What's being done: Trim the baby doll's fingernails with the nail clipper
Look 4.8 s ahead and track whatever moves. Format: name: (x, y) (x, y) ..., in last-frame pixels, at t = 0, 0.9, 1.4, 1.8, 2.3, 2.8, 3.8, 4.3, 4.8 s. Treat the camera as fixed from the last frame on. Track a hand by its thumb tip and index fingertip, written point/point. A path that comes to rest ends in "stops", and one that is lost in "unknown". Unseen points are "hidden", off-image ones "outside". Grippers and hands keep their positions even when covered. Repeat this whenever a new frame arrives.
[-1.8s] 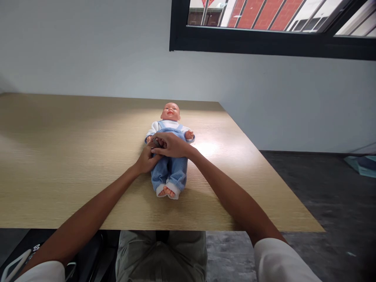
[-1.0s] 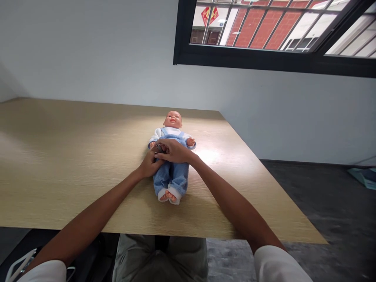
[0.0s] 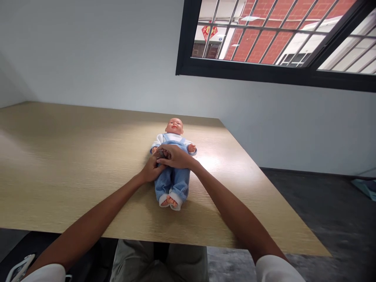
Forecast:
metal nail clipper: (162, 154) (162, 154) (162, 154) (161, 154) (162, 153) (162, 154) (162, 154) (162, 154) (140, 180)
right hand: (157, 161)/(155, 154) (157, 160)/(158, 156) (157, 161)/(160, 157) (157, 160)/(161, 157) (157, 161)/(160, 157) (156, 161)/(158, 156) (158, 160)/(156, 155) (157, 160)/(155, 154) (135, 187)/(134, 174)

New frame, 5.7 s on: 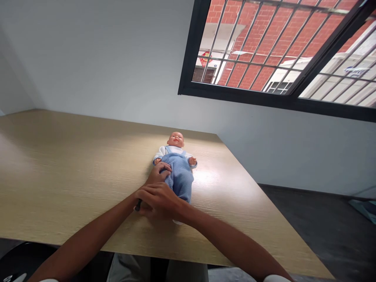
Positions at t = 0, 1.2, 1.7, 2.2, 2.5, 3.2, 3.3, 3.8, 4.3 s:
metal nail clipper: (138, 204) (148, 186) (159, 169) (167, 172) stops
right hand: (134, 211)/(135, 204) (134, 200)/(137, 187) (153, 170)/(153, 161) (163, 167)/(161, 166) stops

